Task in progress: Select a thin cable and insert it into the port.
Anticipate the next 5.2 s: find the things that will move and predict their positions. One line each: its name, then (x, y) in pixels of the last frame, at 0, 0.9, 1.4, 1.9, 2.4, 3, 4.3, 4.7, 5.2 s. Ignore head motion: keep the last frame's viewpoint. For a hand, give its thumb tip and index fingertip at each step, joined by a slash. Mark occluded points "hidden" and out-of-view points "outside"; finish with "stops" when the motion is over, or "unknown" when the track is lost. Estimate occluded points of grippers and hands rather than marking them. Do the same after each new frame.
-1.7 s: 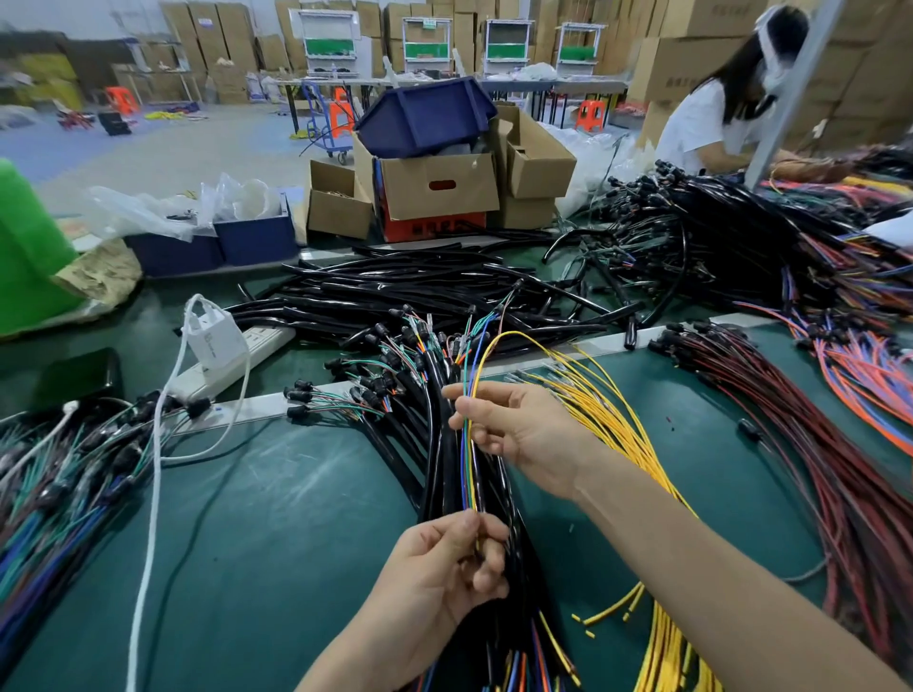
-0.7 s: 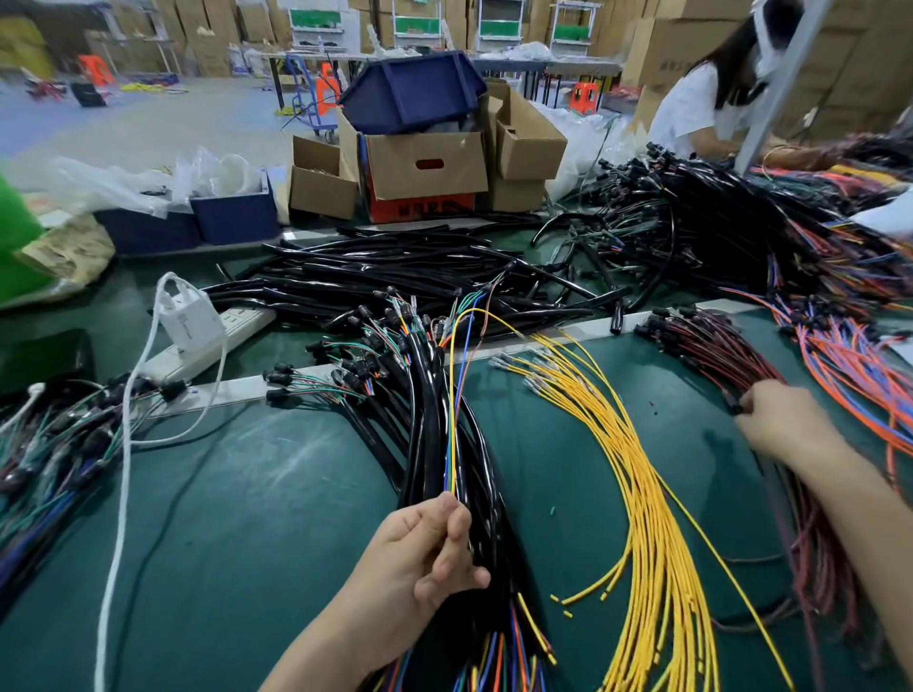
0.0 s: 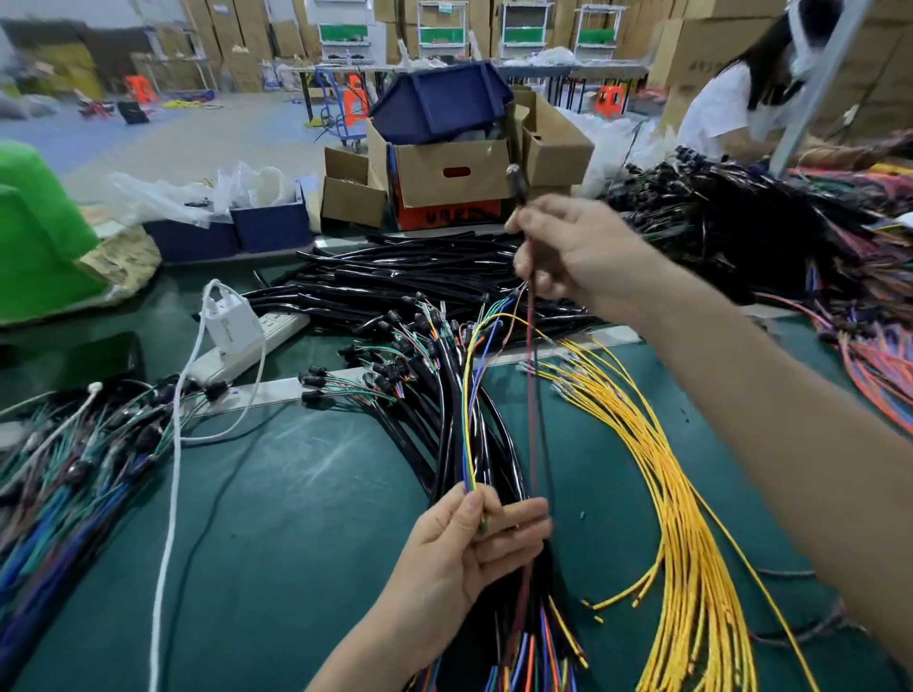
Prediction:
yellow, blue and green wire bundle: (468, 414) (489, 421) (486, 421) (490, 416) (485, 414) stops
dark red wire with connector: (531, 399) (515, 369) (503, 401) (509, 398) (505, 395) (504, 394) hidden (510, 402) (507, 399)
orange and blue wire pair: hidden hidden hidden hidden outside (704, 193) (502, 452) (543, 358) (581, 370)
left hand: (482, 491)/(502, 512) (502, 514)/(529, 518) (504, 523)/(511, 531) (495, 519)/(518, 523) (493, 516)/(514, 516) (513, 507)/(513, 519) (505, 511)/(530, 505) (509, 513)/(533, 514) (507, 512)/(529, 521)
right hand: (519, 214)/(514, 230) (538, 223)/(533, 232) (761, 323)/(758, 327) outside outside (804, 75)/(760, 113) (502, 425)/(501, 412) (558, 332)/(562, 315) (573, 309)/(564, 293)

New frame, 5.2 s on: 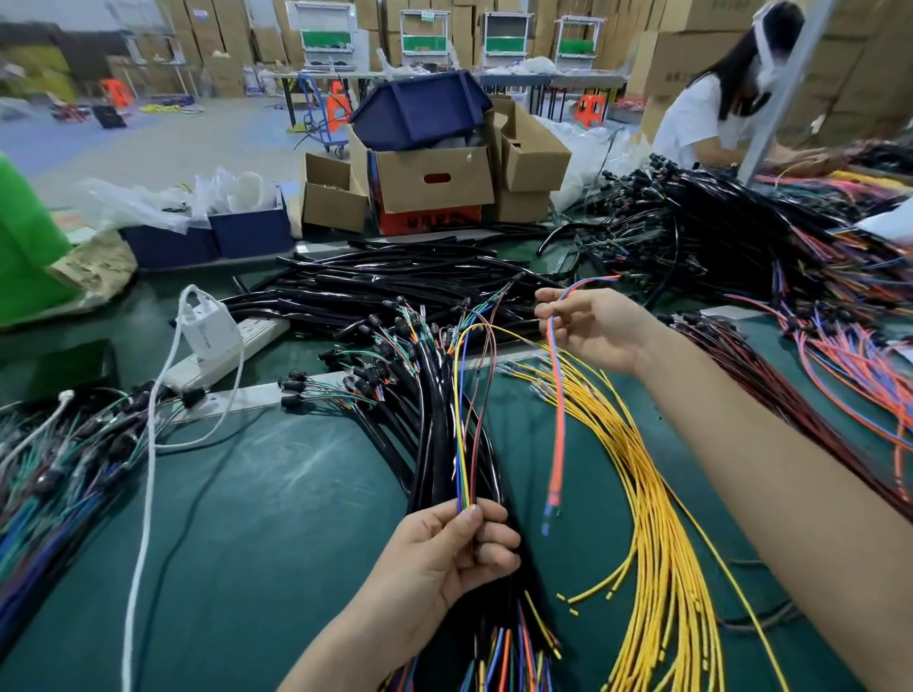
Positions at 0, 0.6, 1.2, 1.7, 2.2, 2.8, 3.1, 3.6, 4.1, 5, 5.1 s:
yellow, blue and green wire bundle: (461, 421) (462, 423) (466, 426) (500, 421) (518, 404) (524, 414) (514, 433) (516, 433) (520, 433) (521, 406) (522, 407)
orange and blue wire pair: (556, 371) (492, 404) (490, 433) (527, 407) (560, 390) (563, 394) (554, 400) (555, 402) (561, 404) (576, 385) (577, 386)
black cable sleeve: hidden hidden hidden hidden hidden hidden hidden hidden (381, 247) (294, 537) (295, 539)
left hand: (483, 510)/(506, 518) (485, 512)/(513, 508) (489, 520)/(501, 531) (418, 500)/(424, 526) (437, 427)/(447, 421) (425, 413)/(436, 409) (398, 283)/(409, 278) (438, 305)/(448, 295) (422, 247)/(441, 225) (429, 450)/(450, 435) (433, 457)/(452, 459)
right hand: (548, 312)/(540, 296) (508, 350)/(497, 336) (531, 300)/(526, 346) (417, 503)/(394, 463) (470, 446)/(460, 420) (461, 461)/(454, 447) (434, 491)/(425, 481) (435, 492)/(425, 485) (441, 494)/(431, 484) (481, 442)/(478, 425) (479, 443)/(477, 428)

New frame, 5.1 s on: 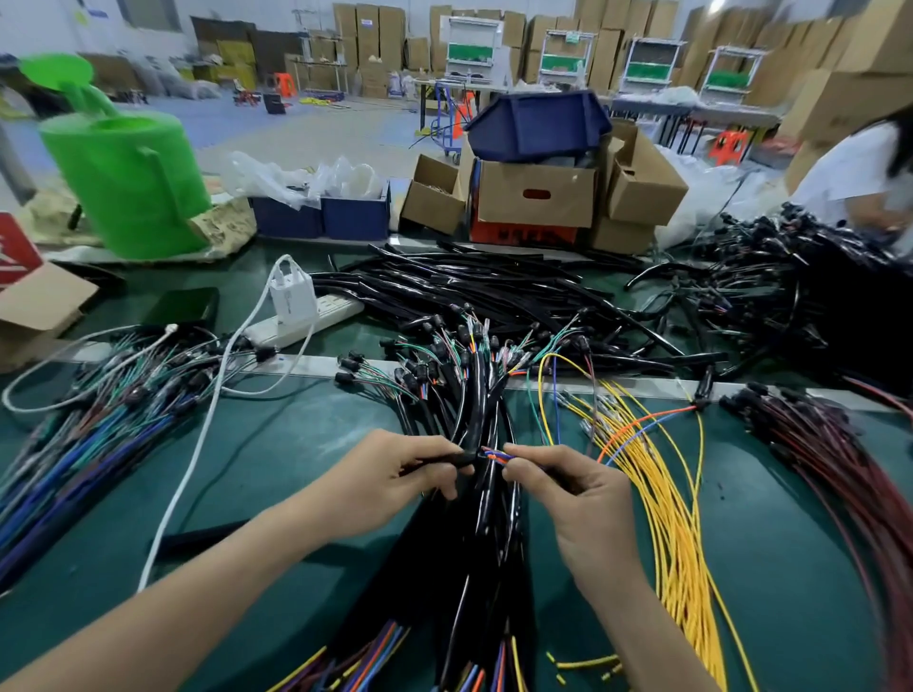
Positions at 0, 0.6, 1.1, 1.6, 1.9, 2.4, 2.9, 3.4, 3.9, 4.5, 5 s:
yellow, blue and green wire bundle: (556, 442) (557, 442) (556, 442) (566, 452) (571, 455) (588, 453) (584, 458) (580, 462) (583, 461) (571, 467) (555, 456)
black cable sleeve: (307, 507) (306, 518) (305, 519) (305, 522) (300, 520) (348, 575) (341, 535) (332, 539) (357, 544) (358, 546) (333, 564)
left hand: (455, 468)/(473, 475) (470, 472)/(485, 486) (470, 471)/(487, 484) (468, 477)/(484, 485) (469, 491)/(490, 485) (467, 475)/(483, 479) (471, 492)/(488, 496) (474, 496)/(484, 507) (477, 489)/(496, 507) (491, 493)/(495, 528) (466, 507)/(460, 542)
right hand: (503, 467)/(502, 450) (503, 468)/(500, 459) (503, 470)/(499, 462) (494, 478)/(492, 469) (492, 485)/(487, 475) (490, 476)/(489, 473) (487, 488)/(483, 482) (485, 493)/(482, 488) (496, 491)/(498, 496) (493, 495)/(503, 493) (496, 498)/(510, 509)

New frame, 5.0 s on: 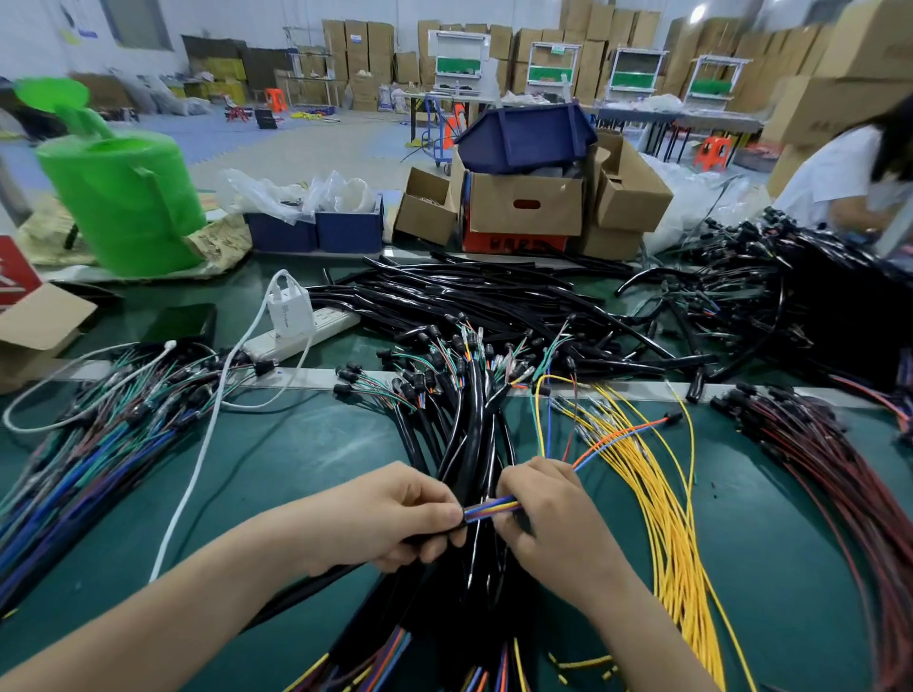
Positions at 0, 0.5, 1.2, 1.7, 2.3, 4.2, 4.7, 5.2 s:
yellow, blue and green wire bundle: (549, 459) (518, 400) (503, 400) (494, 468) (484, 505) (572, 529) (654, 433) (588, 404)
black cable sleeve: (335, 571) (326, 524) (302, 510) (258, 534) (255, 582) (287, 589) (468, 485) hidden
left hand: (464, 511)/(459, 545) (486, 411)/(487, 443) (474, 403)/(468, 441) (449, 468)/(447, 507) (470, 506)/(456, 559) unknown
right hand: (493, 502)/(507, 512) (500, 405)/(520, 409) (495, 412)/(510, 392) (491, 489)/(554, 472) (479, 516)/(479, 506) (423, 577)/(415, 448) (622, 459)/(648, 424) unknown

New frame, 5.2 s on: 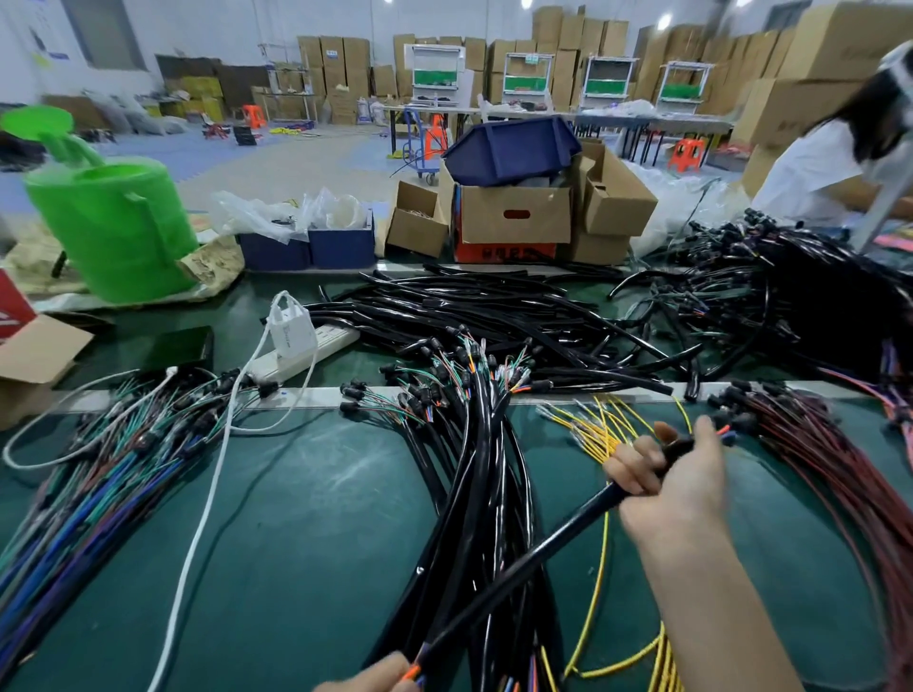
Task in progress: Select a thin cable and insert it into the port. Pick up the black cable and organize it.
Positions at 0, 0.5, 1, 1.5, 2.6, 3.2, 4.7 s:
yellow, blue and green wire bundle: (599, 411) (544, 391) (497, 373) stops
blue, green and brown wire bundle: hidden hidden hidden (97, 501) (144, 494) (149, 509) (58, 414)

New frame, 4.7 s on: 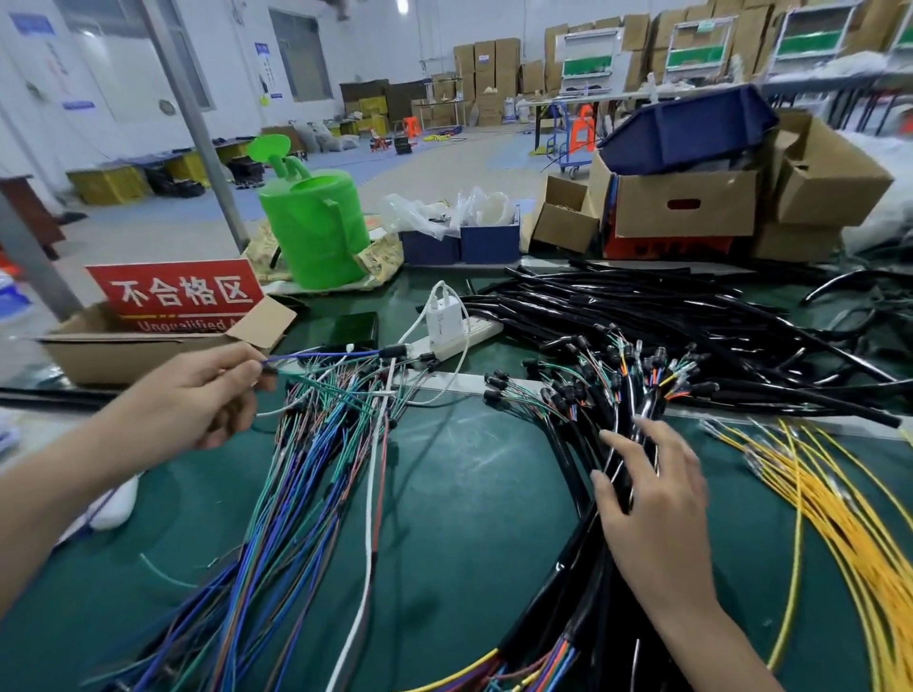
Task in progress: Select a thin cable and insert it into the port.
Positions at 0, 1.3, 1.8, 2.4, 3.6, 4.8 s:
blue, green and brown wire bundle: (285, 371) (505, 406) (516, 420) (570, 339) (649, 392) (620, 459)
white charging cable: (372, 471) (372, 471) (493, 460) (374, 444) (424, 433) (424, 433)
left hand: (260, 361)/(272, 392) (317, 442)/(333, 423) (507, 443)/(517, 416) (388, 417)/(395, 360) (512, 475)/(533, 533) (608, 543)/(646, 562)
right hand: (597, 482)/(602, 443) (534, 383)/(562, 401) (523, 420)/(549, 436) (724, 267)/(723, 297) (825, 215)/(889, 230) (712, 420)/(697, 402)

